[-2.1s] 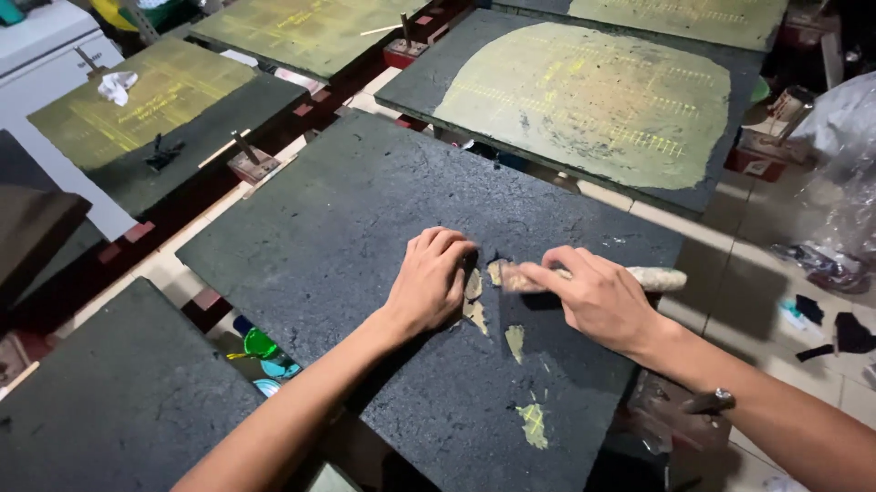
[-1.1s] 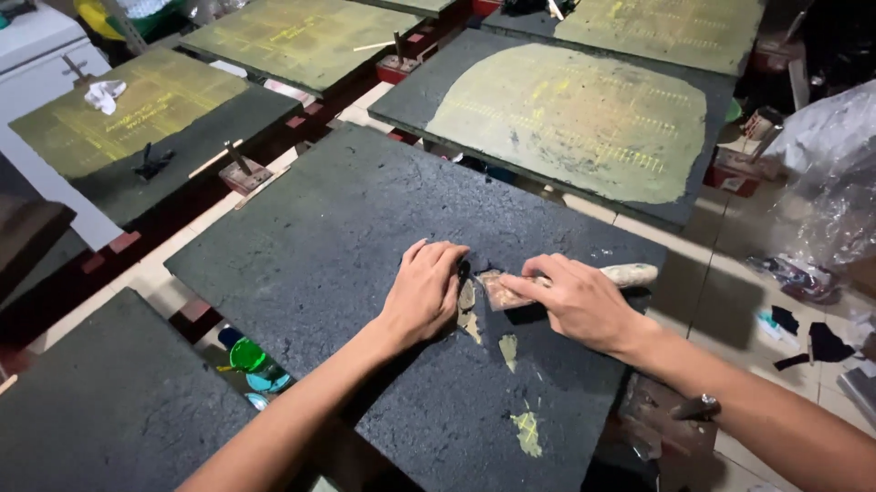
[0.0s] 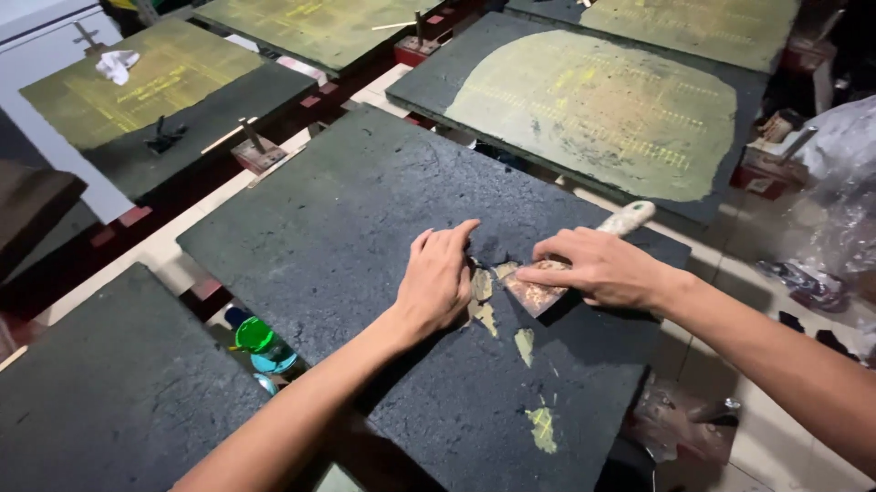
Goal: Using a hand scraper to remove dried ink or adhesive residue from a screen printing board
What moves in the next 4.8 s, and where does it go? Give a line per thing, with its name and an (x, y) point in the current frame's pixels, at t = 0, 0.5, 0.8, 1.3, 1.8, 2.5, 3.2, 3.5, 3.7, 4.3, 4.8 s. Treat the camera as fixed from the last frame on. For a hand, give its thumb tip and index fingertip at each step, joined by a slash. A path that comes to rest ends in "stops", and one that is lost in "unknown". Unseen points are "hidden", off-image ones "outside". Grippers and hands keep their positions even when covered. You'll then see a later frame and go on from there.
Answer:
metal scraper with white handle: (578, 260) (562, 256) (575, 258) (569, 257) (576, 268) (556, 267) (595, 276) (591, 281) (585, 284) (594, 286) (606, 296)
left hand: (461, 270)/(474, 222) (460, 267)/(476, 216) (461, 266)/(478, 215) (462, 263)/(477, 213) (462, 264)/(478, 210) (458, 262)/(474, 212) (505, 271)/(498, 253) (505, 267)/(492, 262) (505, 261)/(495, 259) (492, 226)/(489, 232) (521, 270)/(514, 263)
right hand: (560, 288)/(523, 274) (547, 273)/(509, 268) (545, 280)/(516, 262) (539, 279)/(509, 268) (546, 273)/(520, 261) (523, 268)/(493, 250) (570, 279)/(540, 272) (563, 289)/(533, 272) (553, 287)/(523, 272) (558, 277)/(543, 261) (574, 301)/(548, 273)

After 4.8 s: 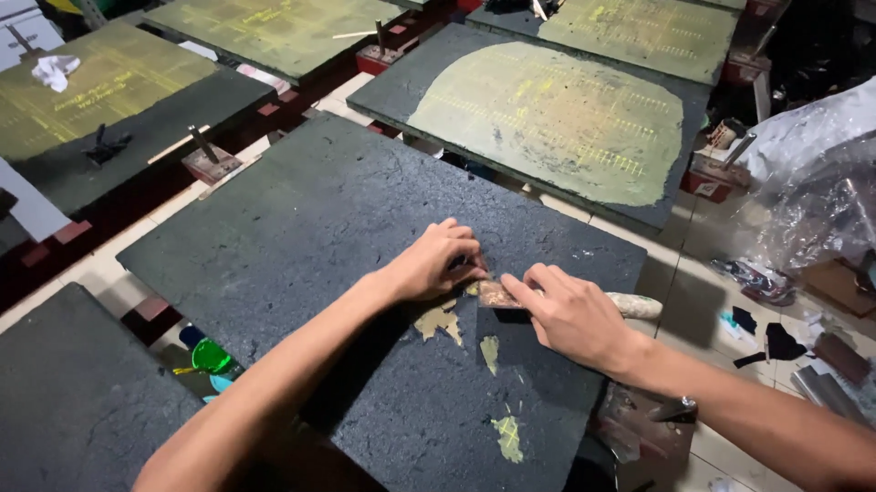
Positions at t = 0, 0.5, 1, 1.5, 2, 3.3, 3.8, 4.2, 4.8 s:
metal scraper with white handle: (567, 301) (554, 299) (547, 296) (573, 293) (550, 295) (570, 302) (546, 315) (523, 324) (542, 315)
left hand: (484, 277)/(476, 270) (482, 260)/(478, 255) (473, 238)/(461, 247) (474, 271)/(457, 263) (470, 258)/(456, 256) (489, 270)/(477, 265) (490, 263)/(482, 261) (489, 256)/(476, 260) (488, 257)/(480, 253)
right hand: (537, 307)/(510, 280) (514, 296)/(497, 275) (514, 284)/(505, 276) (540, 284)/(532, 270) (521, 297)/(498, 281) (537, 298)/(527, 286) (524, 307)/(518, 301) (504, 311)/(509, 310) (510, 301)/(516, 300)

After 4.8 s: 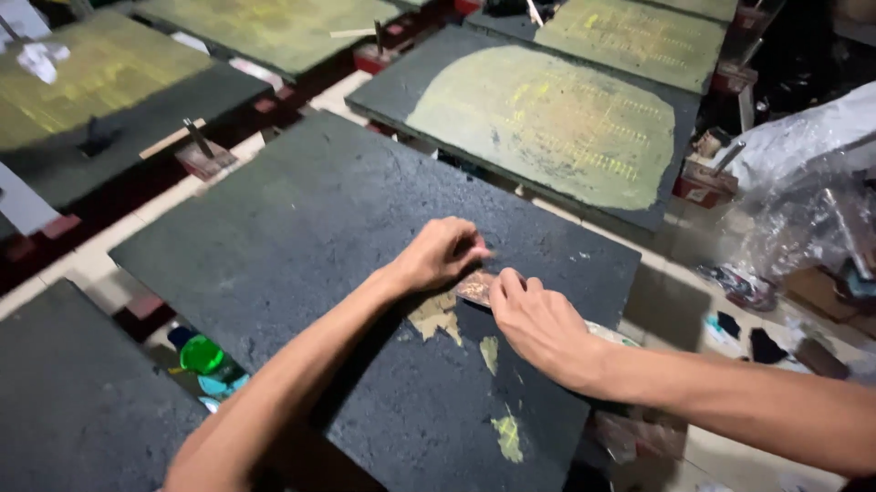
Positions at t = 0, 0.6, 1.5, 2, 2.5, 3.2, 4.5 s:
metal scraper with white handle: (542, 316) (559, 273) (549, 295) (557, 253) (581, 265) (579, 265) (535, 264)
small black clump of dried ink: hidden hidden (429, 267) (432, 240) (432, 263) (415, 246) hidden
left hand: (489, 258)/(481, 254) (471, 262)/(473, 245) (449, 210)/(450, 215) (442, 206)/(441, 222) (435, 278)/(439, 257) (424, 222)/(405, 221) (444, 248)/(443, 247)
right hand: (510, 302)/(516, 300) (534, 267)/(534, 273) (517, 298)/(491, 276) (532, 243)/(522, 233) (551, 253)/(541, 244) (551, 256)/(540, 242) (475, 271)/(471, 237)

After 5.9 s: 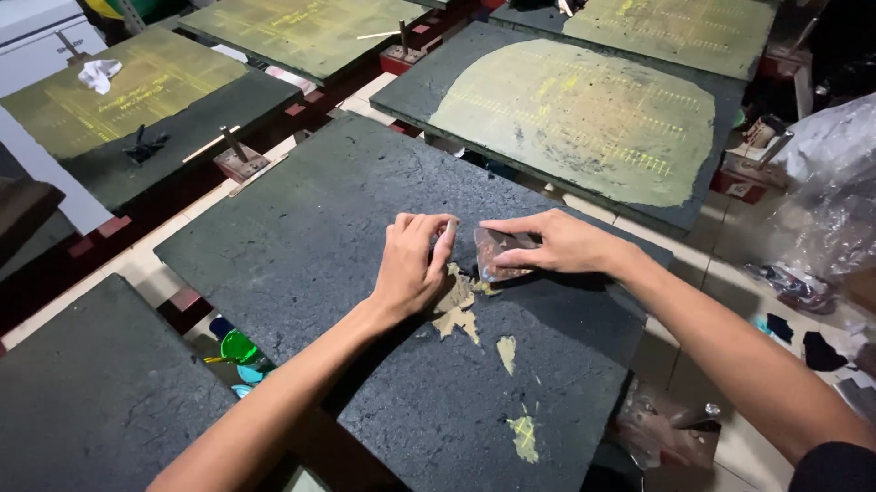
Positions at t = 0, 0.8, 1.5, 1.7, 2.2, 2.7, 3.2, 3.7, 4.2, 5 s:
metal scraper with white handle: (550, 256) (605, 238) (600, 255) (592, 255) (599, 274) (607, 273) (607, 285) (599, 283) stops
left hand: (450, 234)/(456, 223) (481, 291)/(484, 269) (490, 291)/(476, 292) (490, 295)/(476, 291) (490, 303)/(479, 291) (490, 299)/(474, 295) (469, 291)/(461, 284) (462, 292)/(450, 256) (478, 316)/(467, 308) (402, 194)/(388, 236)
right hand: (492, 266)/(480, 228) (558, 241)/(554, 206) (586, 265)/(567, 238) (575, 266)/(554, 233) (585, 278)/(578, 270) (586, 269)/(580, 267) (589, 282)/(581, 274) (580, 281)/(577, 281) (581, 285)/(578, 281) (577, 281)/(566, 276)

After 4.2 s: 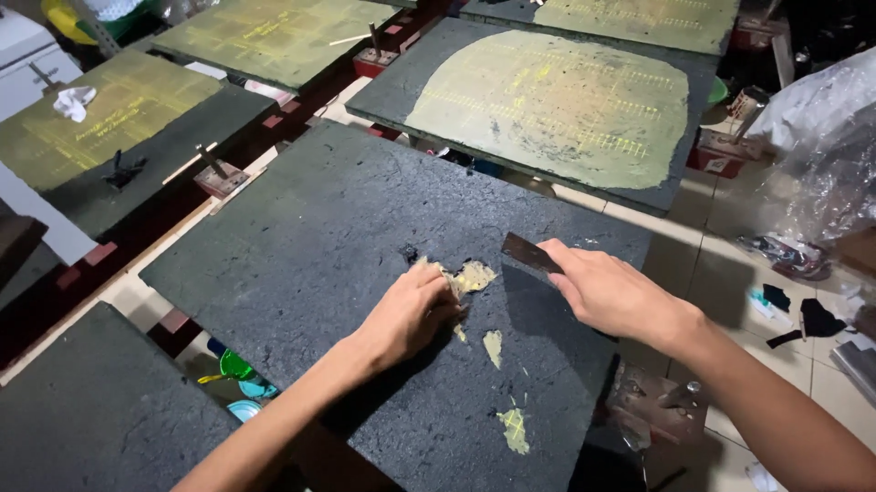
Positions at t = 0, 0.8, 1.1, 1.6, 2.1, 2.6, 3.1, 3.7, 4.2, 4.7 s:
metal scraper with white handle: (578, 272) (572, 274) (572, 273) (569, 273) (571, 271) (570, 270) (571, 269) (551, 300) (543, 316) (540, 313)
small black clump of dried ink: (409, 254) (409, 254) (409, 254) (409, 254) (406, 254) (365, 210) (362, 216) (358, 224) stops
left hand: (459, 313)/(447, 306) (371, 198)/(361, 241) (398, 223)/(394, 237) (409, 237)/(407, 238) (408, 245)/(410, 245) (372, 219)/(375, 194) (363, 246)/(377, 219) (466, 276)/(454, 260) (463, 264)/(446, 267) (460, 280)/(451, 272)
right hand: (554, 275)/(553, 272) (551, 271)/(541, 267) (548, 270)/(543, 268) (547, 270)/(546, 275) (548, 269)/(544, 272) (549, 269)/(542, 269) (524, 266)/(516, 250) (508, 317)/(504, 291) (492, 338)/(480, 296) (496, 328)/(473, 287)

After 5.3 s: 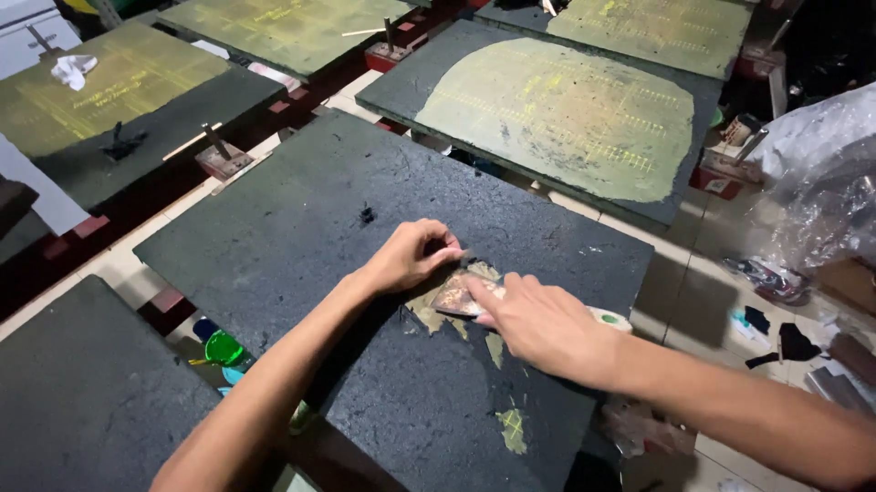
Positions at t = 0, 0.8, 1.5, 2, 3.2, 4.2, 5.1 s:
metal scraper with white handle: (528, 307) (585, 286) (546, 315) (534, 293) (552, 304) (531, 294) (553, 311)
left hand: (462, 257)/(456, 252) (468, 285)/(464, 258) (467, 258)/(458, 258) (467, 256)/(460, 258) (468, 261)/(458, 257) (466, 253)/(455, 249) (475, 259)/(463, 256)
right hand: (482, 315)/(475, 285) (532, 267)/(533, 261) (487, 322)/(483, 294) (479, 300)/(474, 274) (498, 308)/(490, 281) (477, 302)/(469, 271) (502, 312)/(497, 283)

